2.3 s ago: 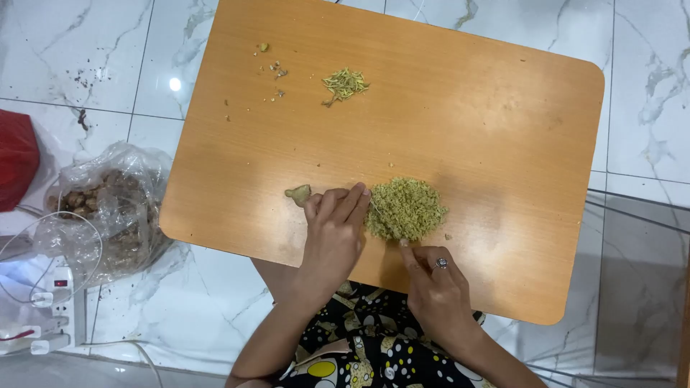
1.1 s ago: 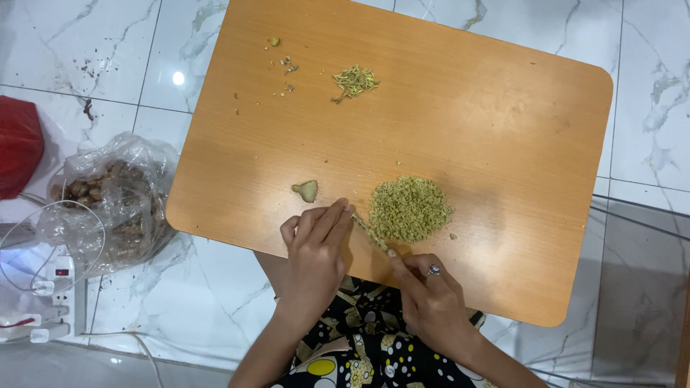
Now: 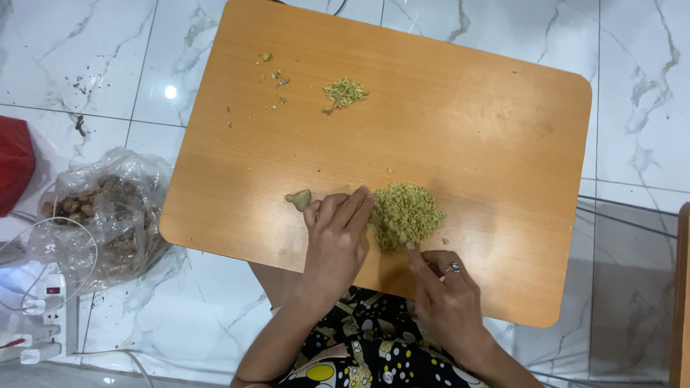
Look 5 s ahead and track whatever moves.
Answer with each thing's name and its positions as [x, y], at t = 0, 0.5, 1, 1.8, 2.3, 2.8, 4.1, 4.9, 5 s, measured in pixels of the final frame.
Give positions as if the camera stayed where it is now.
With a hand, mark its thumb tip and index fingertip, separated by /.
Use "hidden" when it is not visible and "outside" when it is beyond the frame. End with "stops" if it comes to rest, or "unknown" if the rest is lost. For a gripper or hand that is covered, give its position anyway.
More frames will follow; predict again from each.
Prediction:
small knife with yellow handle: [406, 242] [406, 239] [402, 238] [396, 239] [399, 240] [398, 239] [412, 233] [411, 239] [422, 232]
left hand: [358, 225]/[371, 197] [356, 223]/[372, 195] [360, 218]/[370, 191] [349, 223]/[362, 198] [355, 221]/[366, 197] [355, 218]/[365, 195] [365, 217]/[382, 187] [364, 221]/[380, 191] [368, 223]/[391, 188]
right hand: [424, 274]/[408, 248] [426, 269]/[408, 244] [414, 267]/[402, 241] [414, 268]/[399, 243] [419, 269]/[402, 242] [416, 270]/[402, 244] [428, 269]/[416, 237] [429, 266]/[415, 241] [438, 265]/[425, 237]

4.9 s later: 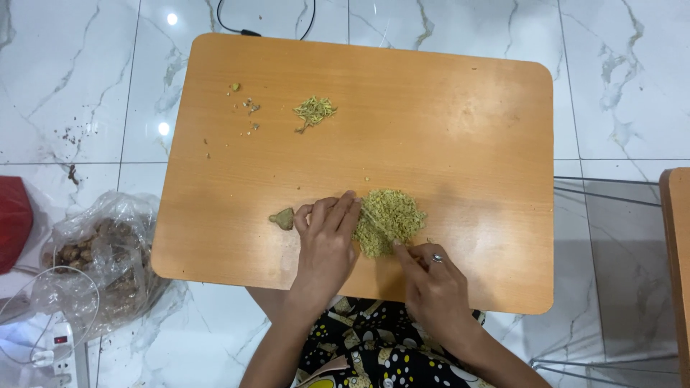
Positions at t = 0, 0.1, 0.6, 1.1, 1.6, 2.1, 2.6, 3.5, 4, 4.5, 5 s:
small knife with yellow handle: [392, 242] [401, 235] [399, 233] [396, 238] [438, 229] [442, 226] [412, 231] [395, 238] [395, 239] [391, 237] [387, 242]
left hand: [345, 230]/[356, 199] [349, 231]/[365, 195] [358, 229]/[368, 193] [354, 226]/[368, 204] [395, 211]/[412, 185] [408, 211]/[421, 187] [368, 219]/[381, 191] [341, 234]/[353, 204] [337, 234]/[349, 202] [340, 231]/[349, 201] [347, 235]/[346, 207]
right hand: [414, 268]/[397, 244] [422, 266]/[406, 239] [414, 265]/[402, 237] [416, 267]/[398, 242] [447, 254]/[439, 232] [453, 254]/[446, 229] [422, 254]/[416, 232] [416, 274]/[398, 242] [413, 264]/[396, 244] [407, 258]/[391, 243] [408, 264]/[391, 248]

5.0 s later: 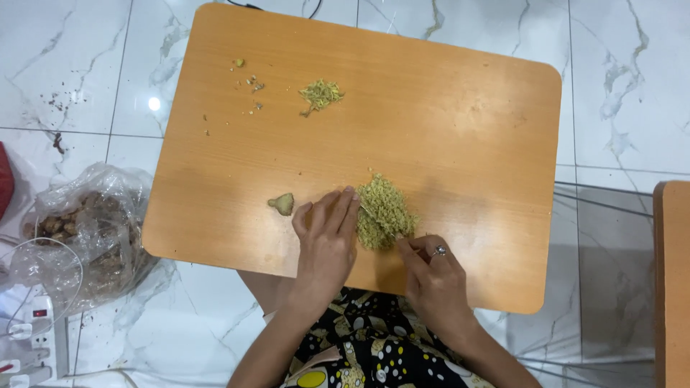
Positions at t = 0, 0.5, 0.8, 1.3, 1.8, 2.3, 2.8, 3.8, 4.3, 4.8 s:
left hand: [355, 226]/[357, 198] [351, 230]/[355, 200] [343, 233]/[351, 203] [345, 230]/[355, 203] [343, 234]/[354, 203] [330, 232]/[347, 201] [226, 207]/[214, 186] [347, 225]/[361, 197] [345, 225]/[361, 191] [343, 225]/[362, 191]

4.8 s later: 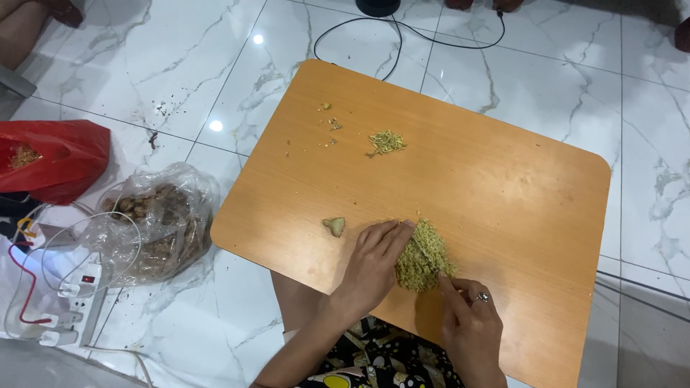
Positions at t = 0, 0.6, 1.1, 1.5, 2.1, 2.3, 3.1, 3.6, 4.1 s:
small knife with yellow handle: [438, 272] [436, 272] [429, 271] [434, 276] [442, 270] [449, 271] [444, 240] stops
left hand: [385, 254]/[411, 226] [292, 175]/[276, 122] [353, 297]/[370, 294] [388, 302]/[398, 296] [140, 178]/[133, 194] [282, 213]/[275, 196] [374, 249]/[387, 247] [377, 251]/[388, 251] [379, 248]/[389, 246]
right hand: [455, 305]/[441, 280] [452, 307]/[439, 279] [445, 305]/[434, 282] [447, 305]/[437, 284] [457, 305]/[446, 277] [463, 289]/[459, 275] [450, 240]/[445, 238] [440, 235]/[440, 238] [446, 233]/[449, 237]

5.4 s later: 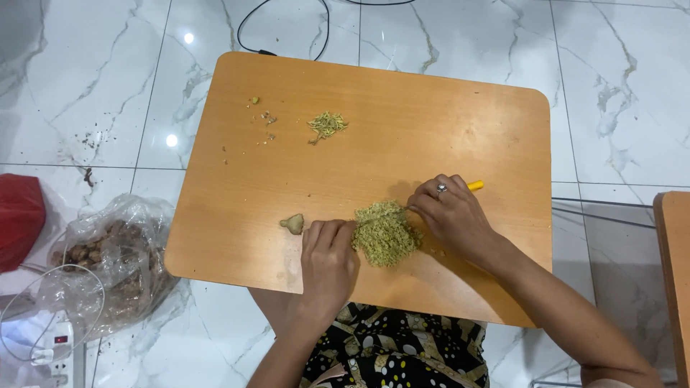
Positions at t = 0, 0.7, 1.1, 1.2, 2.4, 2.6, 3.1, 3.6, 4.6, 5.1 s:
small knife with yellow handle: [411, 207] [410, 203] [406, 209] [405, 209] [396, 199] [391, 199] [400, 204] [402, 215] [405, 219] [405, 221]
left hand: [342, 239]/[358, 226] [340, 236]/[355, 226] [341, 236]/[354, 228] [342, 236]/[354, 228] [330, 231]/[344, 223] [330, 231]/[343, 222] [333, 236]/[346, 232] [342, 237]/[352, 234] [343, 248]/[349, 236] [337, 243]/[347, 242]
right hand: [407, 205]/[415, 209] [407, 200]/[411, 205] [402, 205]/[404, 210] [401, 205]/[403, 210] [390, 194]/[393, 202] [386, 198]/[390, 205] [398, 199]/[400, 206] [401, 209]/[401, 215] [409, 215]/[401, 214] [410, 212]/[409, 222]

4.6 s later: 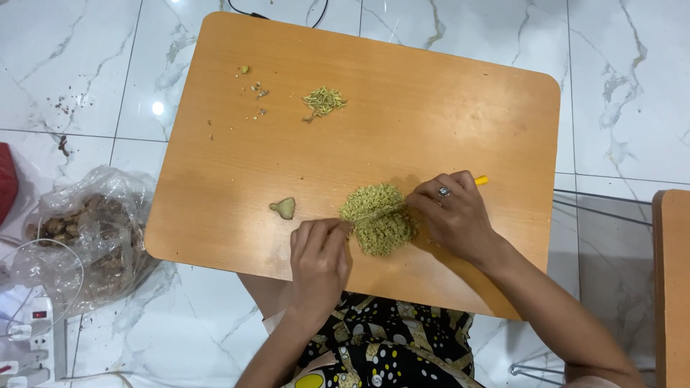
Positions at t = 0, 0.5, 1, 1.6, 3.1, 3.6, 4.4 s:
small knife with yellow handle: [411, 205] [411, 208] [413, 215] [410, 216] [426, 222] [419, 218] [420, 223]
left hand: [344, 232]/[351, 220] [338, 227]/[348, 227] [339, 231]/[346, 235] [337, 230]/[350, 233] [356, 241]/[367, 242] [350, 238]/[363, 240] [355, 241]/[365, 242]
right hand: [415, 201]/[407, 200] [417, 198]/[414, 209] [420, 206]/[416, 216] [413, 209]/[409, 220] [433, 211]/[428, 222] [424, 209]/[420, 218] [432, 217]/[423, 225]

